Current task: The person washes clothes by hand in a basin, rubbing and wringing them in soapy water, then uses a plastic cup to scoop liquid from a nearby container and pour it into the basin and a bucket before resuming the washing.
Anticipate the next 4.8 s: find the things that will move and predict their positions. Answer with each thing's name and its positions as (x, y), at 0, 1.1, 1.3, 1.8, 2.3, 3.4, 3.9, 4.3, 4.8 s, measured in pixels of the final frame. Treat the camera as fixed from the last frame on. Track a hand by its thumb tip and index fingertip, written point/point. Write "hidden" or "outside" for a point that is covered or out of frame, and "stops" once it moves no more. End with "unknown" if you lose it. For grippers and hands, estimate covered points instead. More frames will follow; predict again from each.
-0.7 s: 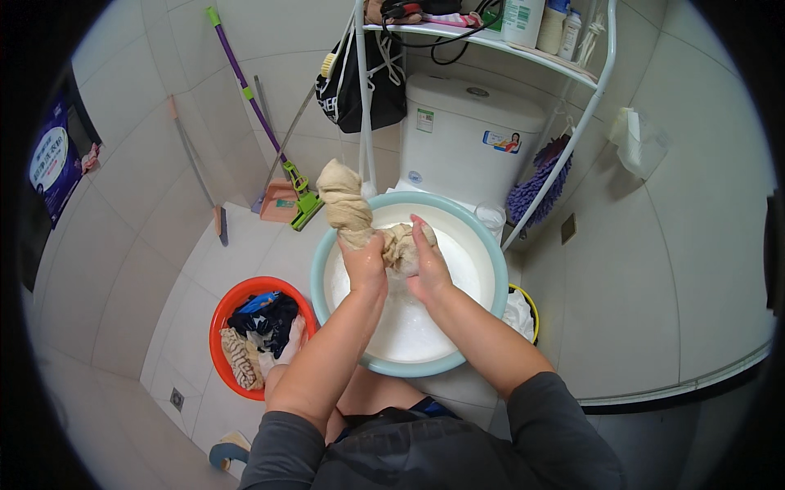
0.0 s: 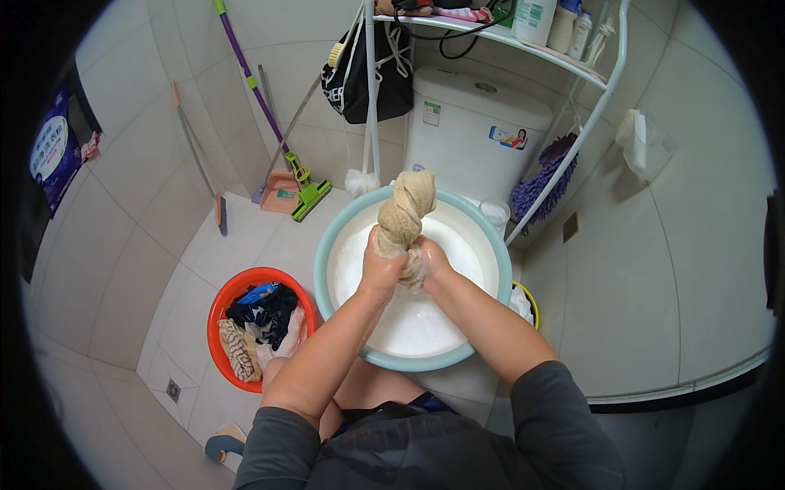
left hand: (406, 252)/(397, 220) (395, 242)/(392, 216) (398, 250)/(398, 227) (390, 252)/(390, 226) (403, 253)/(396, 213) (382, 235)/(381, 206) (391, 231)/(391, 200) (396, 224)/(393, 203) (394, 237)/(396, 203)
right hand: (410, 230)/(396, 235) (399, 273)/(396, 258) (402, 289)/(398, 278) (413, 258)/(418, 219) (421, 180)/(426, 159) (448, 189)/(434, 158) (425, 239)/(419, 215) (421, 260)/(408, 237) (419, 254)/(411, 226)

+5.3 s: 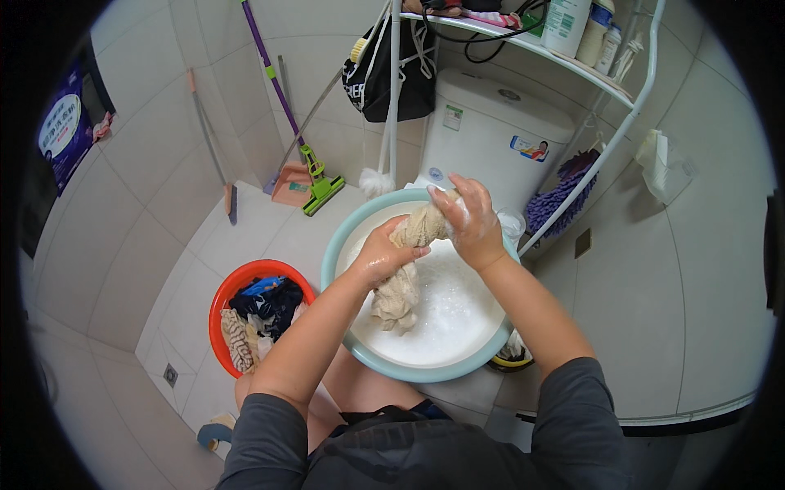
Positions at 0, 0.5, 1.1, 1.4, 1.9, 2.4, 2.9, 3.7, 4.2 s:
beige twisted garment: (410, 243) (410, 241) (402, 221) (391, 201) (399, 208) (403, 213) (370, 208) (397, 206) (420, 216)
left hand: (429, 250)/(417, 220) (407, 254)/(404, 227) (405, 228)/(392, 201) (406, 206)/(380, 190) (416, 221)/(395, 194) (414, 232)/(407, 205) (383, 205)/(382, 199) (411, 233)/(408, 213) (420, 247)/(418, 219)
right hand: (450, 213)/(436, 191) (430, 255)/(433, 236) (426, 242)/(437, 214) (392, 268)/(419, 218) (392, 261)/(397, 247) (400, 280)/(391, 265) (408, 267)/(435, 218) (394, 271)/(403, 266) (395, 283)/(392, 262)

